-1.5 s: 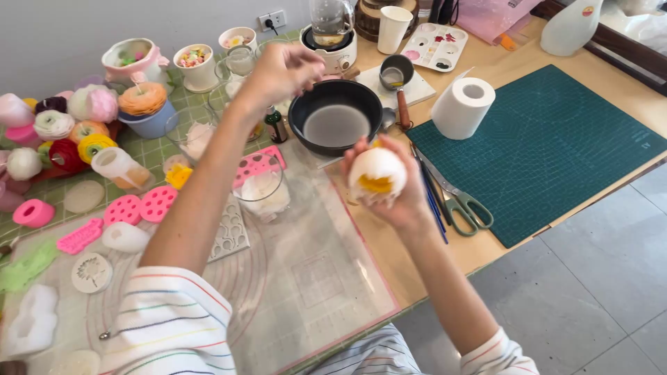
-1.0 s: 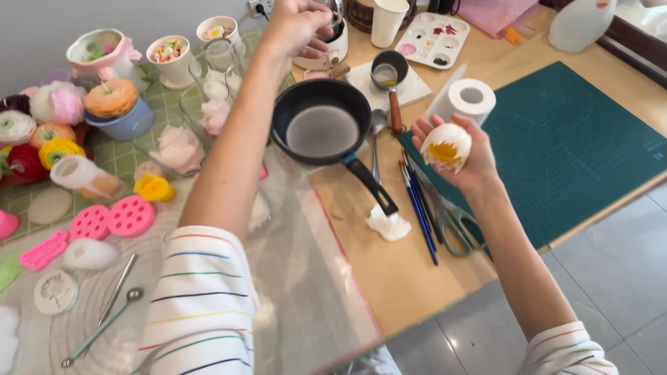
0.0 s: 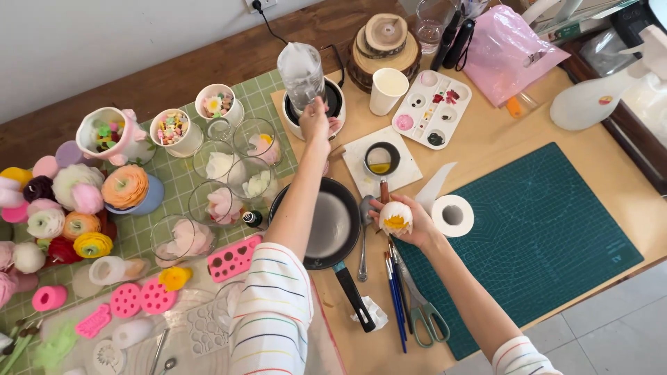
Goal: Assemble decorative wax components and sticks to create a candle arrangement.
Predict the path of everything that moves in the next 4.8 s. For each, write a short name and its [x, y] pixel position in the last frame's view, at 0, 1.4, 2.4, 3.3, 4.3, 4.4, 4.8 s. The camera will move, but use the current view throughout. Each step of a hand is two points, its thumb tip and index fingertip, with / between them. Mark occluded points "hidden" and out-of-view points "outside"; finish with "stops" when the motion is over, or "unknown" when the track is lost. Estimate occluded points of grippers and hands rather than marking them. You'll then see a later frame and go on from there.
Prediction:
clear glass pitcher: [302, 76] [382, 125] [379, 130] stops
black saucepan: [324, 222] [324, 222] [320, 210] [309, 130] [313, 88] stops
left hand: [317, 97]/[326, 109] [381, 159]/[368, 153] [329, 272]/[333, 282] [303, 195]/[305, 206] [309, 145]/[299, 144] [312, 150]/[300, 145] [368, 157]/[361, 152]
right hand: [395, 195]/[377, 199] [406, 191]/[393, 190] [402, 194]/[392, 196] [400, 191]/[384, 192] [404, 185]/[384, 186] stops

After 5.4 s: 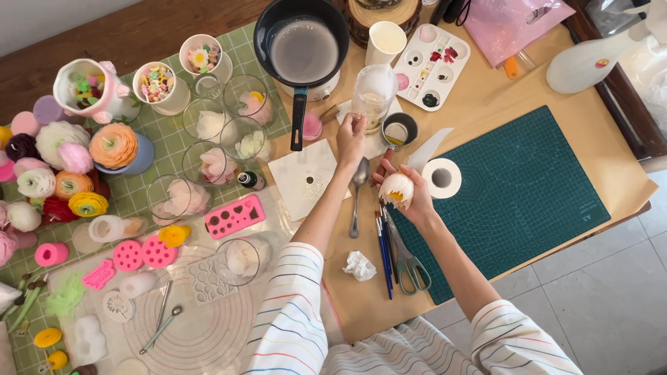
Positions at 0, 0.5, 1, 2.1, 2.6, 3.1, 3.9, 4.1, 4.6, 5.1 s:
white wax flower with yellow center: [396, 190] [394, 196] [393, 195] [391, 176] [392, 180] [363, 206] [308, 249] [297, 268] [303, 279] [325, 288]
clear glass pitcher: [373, 97] [353, 127] [340, 148] [357, 110] [359, 109] [370, 112] stops
small metal pot with wooden handle: [398, 130] [398, 130] [398, 130] [390, 118] [402, 128] stops
left hand: [364, 116]/[366, 122] [335, 149]/[333, 151] [322, 168]/[320, 173] [346, 133]/[349, 136] [348, 140]/[339, 131] [333, 200]/[344, 188] [256, 268]/[257, 253] [249, 307]/[248, 289] [290, 324]/[292, 283] [309, 316]/[323, 304]
right hand: [402, 165]/[383, 159] [394, 171]/[381, 171] [392, 170]/[374, 169] [399, 152]/[383, 148] [399, 158]/[386, 151] [368, 193]/[365, 185] [305, 237]/[290, 234] [298, 254]/[285, 256] [316, 256]/[296, 259] [331, 271]/[312, 270]

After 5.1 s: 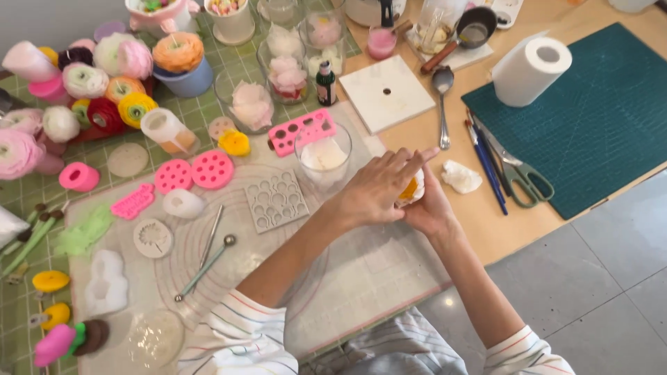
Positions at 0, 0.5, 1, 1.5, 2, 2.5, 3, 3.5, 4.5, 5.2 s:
white wax flower with yellow center: [411, 187] [390, 152] [378, 146] [382, 148] [414, 133] [422, 145] stops
left hand: [399, 211]/[436, 148] [395, 163]/[402, 117] [388, 159]/[383, 125] [388, 167]/[390, 132] [422, 145]/[419, 114] [423, 132]/[419, 104] [404, 211]/[379, 184] [413, 193]/[393, 164] [412, 191]/[403, 166] [357, 205]/[355, 181]
right hand: [422, 155]/[397, 155] [433, 181]/[407, 177] [442, 187]/[436, 191] [445, 186]/[439, 188] [452, 188]/[446, 194] [433, 192]/[425, 201] [417, 194]/[409, 190] [442, 191]/[444, 188] [438, 180]/[434, 175] [413, 208]/[419, 198]

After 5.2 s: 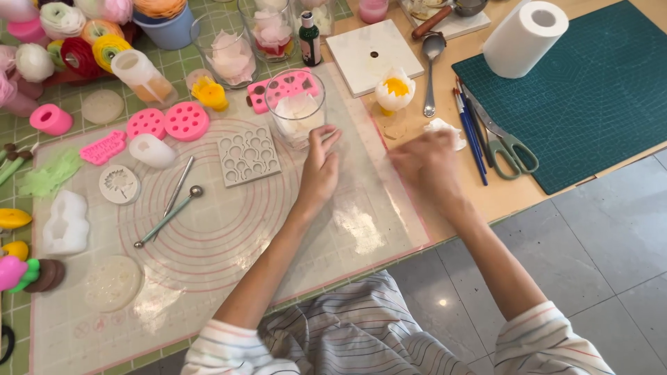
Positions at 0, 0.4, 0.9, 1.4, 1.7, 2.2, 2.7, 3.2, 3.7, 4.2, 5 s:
left hand: [332, 154]/[331, 129] [358, 181]/[343, 150] [391, 131]/[383, 121] [357, 119]/[368, 116] [339, 124]/[349, 120] [347, 131]/[356, 125] [360, 176]/[355, 133] [362, 155]/[368, 135] [353, 150]/[358, 134] [356, 153]/[359, 136] [432, 143]/[426, 122]
right hand: [388, 160]/[396, 151] [389, 185]/[399, 148] [350, 222]/[347, 207] [337, 201]/[333, 168] [355, 185]/[368, 148] [342, 188]/[349, 155] [383, 169]/[401, 142] [407, 157]/[406, 143] [406, 166]/[412, 162] [394, 171]/[399, 167] [422, 173]/[419, 146]

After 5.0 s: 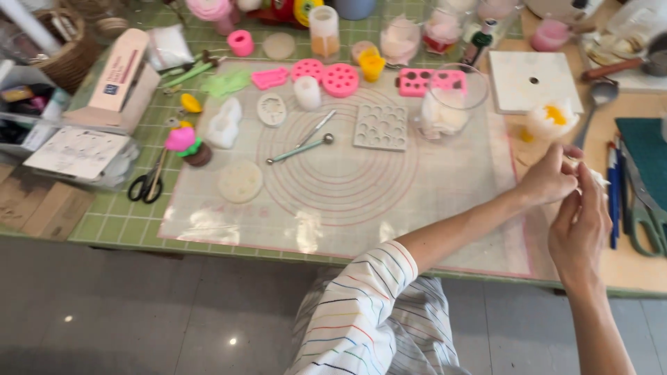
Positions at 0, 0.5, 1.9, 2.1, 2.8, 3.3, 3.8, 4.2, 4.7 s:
left hand: [577, 177]/[577, 154] [537, 149]/[517, 144] outside outside outside outside outside outside outside
right hand: [572, 195]/[583, 167] [530, 177]/[539, 168] [238, 74]/[241, 67] [188, 54]/[195, 50] outside/[16, 3] outside outside [41, 19]/[53, 20] [184, 105]/[192, 107]

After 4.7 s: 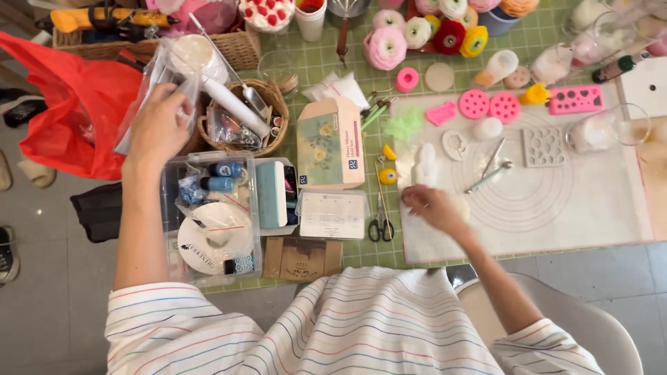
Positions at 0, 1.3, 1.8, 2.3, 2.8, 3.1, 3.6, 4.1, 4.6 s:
small black scissors: [381, 223] [380, 226] [386, 217] [298, 188] [247, 146] [246, 147] [243, 158] [248, 163] [246, 167]
white wick string: hidden [130, 65] [152, 43] [239, 48] [266, 88] [256, 91] [225, 117] [206, 132] [210, 135]
clear plastic zip bags: [162, 92] [116, 156] [116, 156] [116, 156] [116, 156] [116, 156] [148, 118] [157, 126] [157, 126]
left hand: [185, 124]/[189, 114] [83, 31]/[89, 43] [76, 10]/[98, 10] [202, 27]/[207, 36] [235, 70]/[242, 77] [227, 73]/[231, 78] [204, 115]/[161, 96] [228, 130]/[228, 130] [224, 142]/[224, 142]
right hand: [407, 200]/[404, 196] [378, 238]/[385, 226] [389, 225]/[390, 211] [324, 150]/[276, 197] [269, 110]/[216, 145] [267, 111]/[237, 143] [239, 145]/[237, 163] [243, 149]/[245, 172] [240, 165]/[255, 181]

